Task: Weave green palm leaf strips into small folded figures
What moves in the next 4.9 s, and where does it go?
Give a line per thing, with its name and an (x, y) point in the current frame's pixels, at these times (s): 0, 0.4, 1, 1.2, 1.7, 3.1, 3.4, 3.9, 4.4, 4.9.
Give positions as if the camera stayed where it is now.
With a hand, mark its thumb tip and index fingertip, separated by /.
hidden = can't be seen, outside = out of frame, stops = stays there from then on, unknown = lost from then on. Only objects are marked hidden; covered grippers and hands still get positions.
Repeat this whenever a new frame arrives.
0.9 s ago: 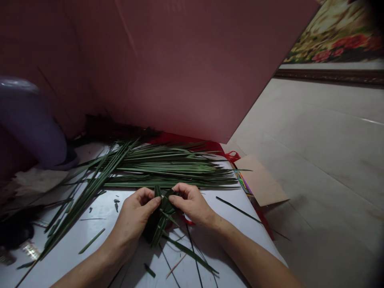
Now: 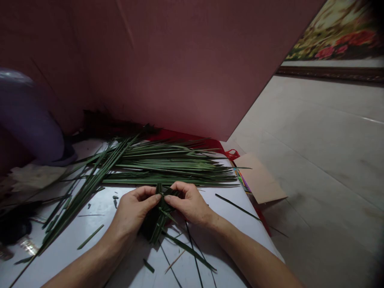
left hand: (164, 195)/(161, 194) (166, 202)/(162, 194) (167, 202)/(162, 194) (167, 203)/(161, 194) (166, 203)/(161, 194) (167, 206)/(163, 194) (165, 200)/(161, 196) (166, 201)/(161, 203) (166, 202)/(166, 198) (166, 194)/(160, 196)

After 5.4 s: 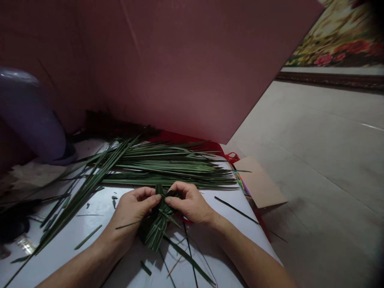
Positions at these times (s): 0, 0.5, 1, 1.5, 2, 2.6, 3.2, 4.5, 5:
left hand: (163, 194)/(157, 201) (162, 191)/(156, 196) (164, 194)/(159, 196) (162, 192)/(157, 196) (163, 195)/(160, 196) (162, 193)/(162, 200) (166, 196)/(165, 199) (165, 199)/(162, 203) (164, 197)/(160, 205)
right hand: (166, 200)/(169, 200) (165, 195)/(169, 191) (165, 195)/(168, 198) (172, 191)/(171, 190) (168, 198)/(167, 200) (168, 201)/(169, 203) (169, 202)/(168, 203) (168, 204)/(165, 204) (167, 205)/(165, 204)

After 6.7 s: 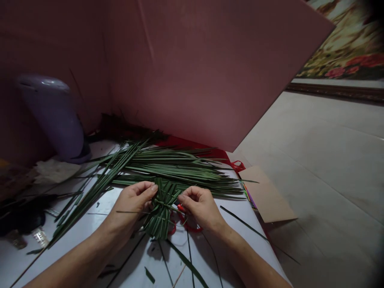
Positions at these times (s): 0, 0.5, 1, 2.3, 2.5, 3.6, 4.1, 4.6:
folded green palm leaf figure: (161, 208) (163, 208) (164, 209) (166, 220) (166, 223) (167, 226) (167, 224) (166, 217)
left hand: (162, 186)/(160, 191) (163, 187)/(159, 195) (165, 187)/(163, 189) (172, 196)/(169, 204) (173, 197)/(169, 206) (172, 200)/(169, 206) (174, 208)/(168, 206) (170, 196)/(164, 200)
right hand: (179, 196)/(183, 203) (181, 196)/(183, 202) (184, 196)/(186, 204) (177, 205)/(176, 204) (176, 209)/(175, 208) (177, 209)/(174, 209) (177, 208)/(174, 207) (180, 201)/(179, 198)

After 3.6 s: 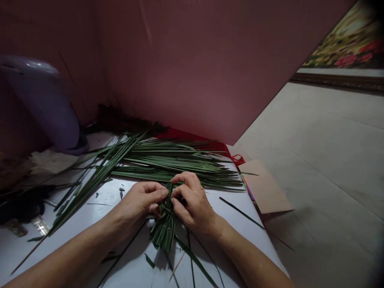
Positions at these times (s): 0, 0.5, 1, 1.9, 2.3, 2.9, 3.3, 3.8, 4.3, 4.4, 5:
folded green palm leaf figure: (166, 216) (166, 214) (165, 207) (165, 201) (162, 198) (165, 201) (161, 200) stops
left hand: (171, 191)/(167, 196) (172, 199)/(167, 196) (169, 187)/(163, 191) (169, 188)/(164, 190) (166, 184)/(162, 186) (170, 187)/(170, 187) (171, 189)/(170, 184) (173, 193)/(172, 185) (171, 192)/(168, 184) (171, 191)/(168, 184) (174, 195)/(170, 184)
right hand: (176, 199)/(173, 199) (176, 199)/(173, 197) (179, 191)/(178, 189) (177, 189)/(182, 198) (179, 185)/(181, 194) (177, 184)/(181, 190) (178, 186)/(179, 192) (178, 186)/(178, 192) (172, 194)/(174, 196) (173, 195)/(174, 198) (174, 193)/(176, 193)

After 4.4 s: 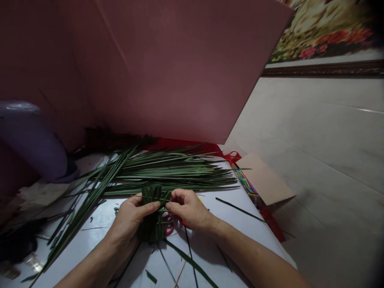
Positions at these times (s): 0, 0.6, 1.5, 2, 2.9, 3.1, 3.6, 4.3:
folded green palm leaf figure: (153, 214) (154, 215) (155, 220) stops
left hand: (164, 203)/(161, 195) (166, 205)/(163, 195) (169, 204)/(170, 198) (169, 205)/(168, 204) (167, 204)/(168, 199) (169, 208)/(169, 203) (168, 206)/(169, 200) (169, 203)/(170, 200)
right hand: (167, 205)/(169, 208) (167, 204)/(169, 203) (167, 200)/(171, 203) (171, 199)/(173, 205) (173, 199)/(177, 205) (173, 196)/(175, 203) (172, 200)/(175, 201) (169, 202)/(174, 206)

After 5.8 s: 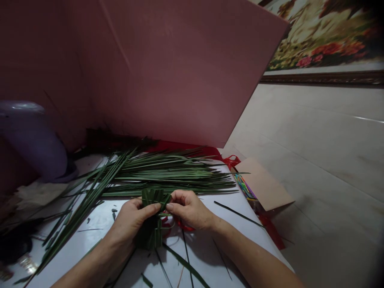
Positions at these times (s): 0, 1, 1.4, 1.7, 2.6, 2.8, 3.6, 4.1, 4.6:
right hand: (167, 207)/(169, 210) (170, 200)/(172, 204) (168, 203)/(169, 208) (169, 198)/(170, 204) (168, 203)/(170, 207) (169, 199)/(172, 206) (168, 206)/(169, 210) (168, 206)/(169, 209) (167, 202)/(170, 206)

